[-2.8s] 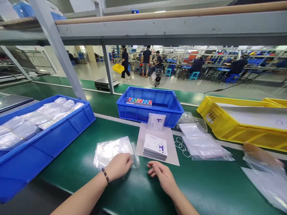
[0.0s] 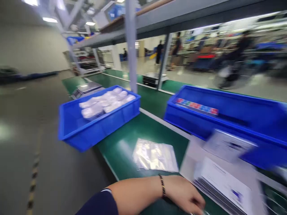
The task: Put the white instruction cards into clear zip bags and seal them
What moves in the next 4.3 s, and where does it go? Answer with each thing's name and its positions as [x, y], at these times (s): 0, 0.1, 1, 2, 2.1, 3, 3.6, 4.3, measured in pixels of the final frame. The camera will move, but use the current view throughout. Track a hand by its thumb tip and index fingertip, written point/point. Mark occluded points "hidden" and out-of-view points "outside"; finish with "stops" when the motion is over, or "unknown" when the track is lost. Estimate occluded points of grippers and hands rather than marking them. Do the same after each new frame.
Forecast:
white instruction card: [226, 184] [226, 184] [235, 212] outside outside outside outside outside
clear zip bag: hidden hidden hidden hidden hidden hidden [159, 156] outside
left hand: outside/[193, 210] outside/[193, 211] outside [219, 211]/[205, 209] [217, 208]/[205, 207] outside/[208, 214] [172, 165]/[166, 168] outside

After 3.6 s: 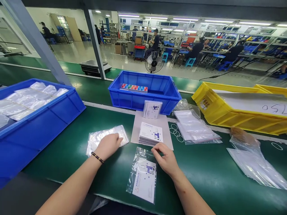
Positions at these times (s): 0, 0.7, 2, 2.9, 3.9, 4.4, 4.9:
clear zip bag: [110, 139] [141, 169] [138, 170] [140, 171] [143, 168] [143, 169] [142, 172]
white instruction card: [151, 132] [151, 132] [151, 132] [156, 135] [142, 173] [143, 173] [143, 176]
left hand: [122, 139]/[119, 145] [148, 154]/[142, 159] [142, 154]/[142, 156] [143, 155]/[142, 158] [147, 149]/[143, 152] [147, 150]/[144, 150] [146, 152]/[144, 154]
right hand: [153, 150]/[153, 153] [148, 152]/[143, 147] [148, 157]/[148, 162] [169, 139]/[169, 134] [149, 153]/[151, 156] [150, 151]/[151, 154] [147, 152]/[148, 156]

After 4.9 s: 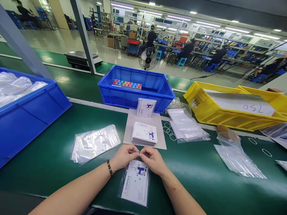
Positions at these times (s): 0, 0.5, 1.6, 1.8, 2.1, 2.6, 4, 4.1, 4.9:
clear zip bag: hidden [97, 141] [100, 146] [132, 169] [129, 173] [127, 166] [137, 174] [137, 175] [140, 174]
white instruction card: [145, 132] [145, 132] [145, 132] [145, 132] [145, 132] [145, 132] [145, 132] [145, 132] [139, 173]
left hand: [139, 153]/[137, 156] [112, 141]/[108, 146] [107, 145]/[104, 149] [126, 161]/[122, 165] [142, 149]/[137, 158] [141, 151]/[135, 159] [134, 155]/[130, 159] [135, 156]/[132, 160] [140, 155]/[139, 159]
right hand: [141, 153]/[141, 158] [146, 149]/[144, 152] [140, 155]/[138, 159] [137, 155]/[132, 153] [142, 154]/[136, 148] [141, 156]/[140, 160] [153, 144]/[150, 139] [153, 142]/[151, 136] [150, 153]/[147, 153]

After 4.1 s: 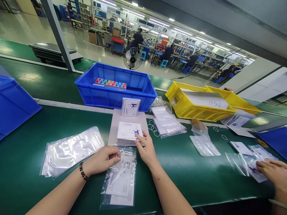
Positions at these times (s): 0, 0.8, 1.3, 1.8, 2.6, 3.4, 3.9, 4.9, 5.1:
white instruction card: [130, 131] [124, 173] [120, 179] [120, 182] stops
clear zip bag: hidden hidden hidden hidden [77, 147] [114, 169] [112, 171] [112, 175] [114, 171]
left hand: [120, 157]/[117, 161] [125, 155]/[124, 159] [125, 152]/[120, 157] [126, 153]/[123, 157] [82, 142]/[77, 149] [125, 145]/[123, 154] [126, 150]/[121, 158] [125, 156]/[119, 164] [122, 154]/[117, 161]
right hand: [138, 140]/[136, 135] [135, 152]/[132, 152] [129, 157]/[127, 151] [125, 154]/[128, 158] [131, 150]/[131, 155] [126, 155]/[119, 150] [124, 156]/[122, 156] [130, 149]/[129, 156] [126, 151]/[125, 150]

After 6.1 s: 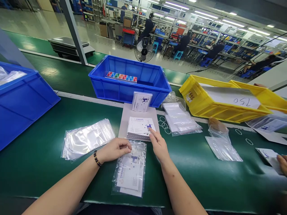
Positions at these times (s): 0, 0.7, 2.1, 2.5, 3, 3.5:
clear zip bag: [130, 168] [131, 169] [132, 163] [134, 173] stops
white instruction card: [141, 126] [135, 169] [132, 167] [133, 173] stops
clear zip bag: hidden hidden [91, 136] [93, 135] [93, 148] [129, 164]
left hand: [131, 149]/[131, 153] [135, 150]/[135, 154] [111, 132]/[107, 139] [99, 135]/[94, 140] [107, 141]/[104, 147] [138, 141]/[132, 151]
right hand: [150, 134]/[148, 128] [143, 147]/[141, 150] [144, 142]/[140, 138] [140, 144]/[137, 145] [135, 149]/[132, 149] [139, 147]/[133, 145]

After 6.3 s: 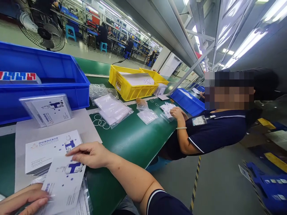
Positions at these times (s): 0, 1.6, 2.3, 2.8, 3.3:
white instruction card: [64, 181] [58, 211] [55, 211] stops
right hand: [70, 160]/[65, 160] [62, 172]/[68, 172] [71, 160]/[70, 166] [58, 201]/[53, 205] [45, 205]/[40, 210]

